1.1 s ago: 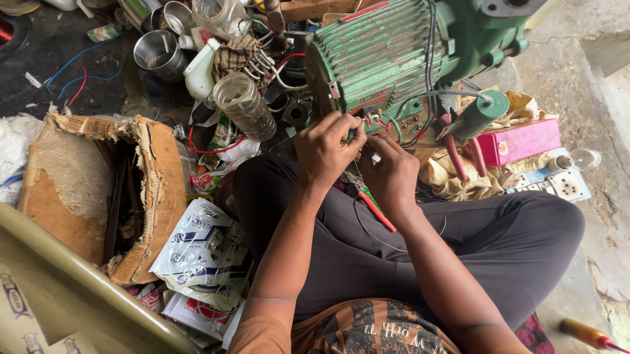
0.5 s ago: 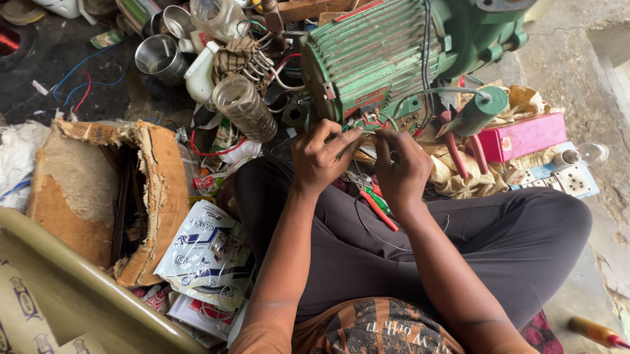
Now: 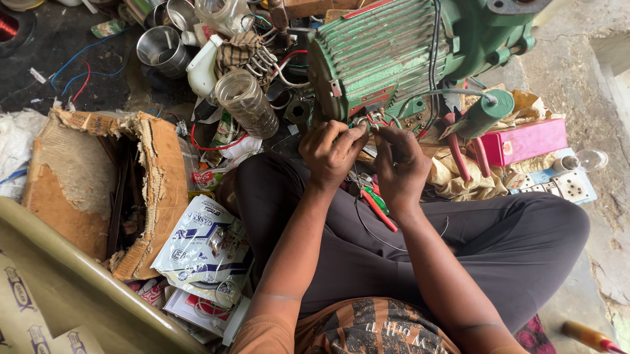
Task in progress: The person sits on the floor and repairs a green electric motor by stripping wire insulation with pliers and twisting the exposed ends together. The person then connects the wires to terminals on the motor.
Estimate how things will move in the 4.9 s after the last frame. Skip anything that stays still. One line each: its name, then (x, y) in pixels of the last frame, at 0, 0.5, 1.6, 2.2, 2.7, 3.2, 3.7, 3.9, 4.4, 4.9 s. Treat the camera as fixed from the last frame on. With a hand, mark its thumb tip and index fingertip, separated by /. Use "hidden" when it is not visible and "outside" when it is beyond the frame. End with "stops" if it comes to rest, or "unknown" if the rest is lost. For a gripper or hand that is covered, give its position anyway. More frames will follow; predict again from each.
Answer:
red-handled pliers: (374, 206) (374, 206) (374, 206) (366, 184) (352, 224) (350, 244) (301, 275) (310, 279) (341, 262) (335, 267)
white-sleeved motor wire: (371, 125) (372, 130) (350, 132) (346, 133) (344, 134) (342, 132) (345, 121) (347, 109) (368, 114) (368, 114)
left hand: (366, 124)/(362, 127) (360, 134)/(365, 124) (344, 144)/(338, 138) (338, 143)/(340, 137) (340, 139)/(342, 134) (346, 133)/(344, 129) (337, 134)/(332, 126) (320, 131)/(318, 129) (97, 130)/(116, 132) (122, 176)/(125, 176)
right hand: (379, 138)/(382, 132) (375, 148)/(380, 136) (383, 201)/(389, 191) (381, 191)/(387, 177) (385, 224)/(392, 217) (368, 261)/(366, 240) (366, 256)/(365, 231) (376, 226)/(377, 214) (391, 205)/(395, 204) (389, 210)/(390, 208)

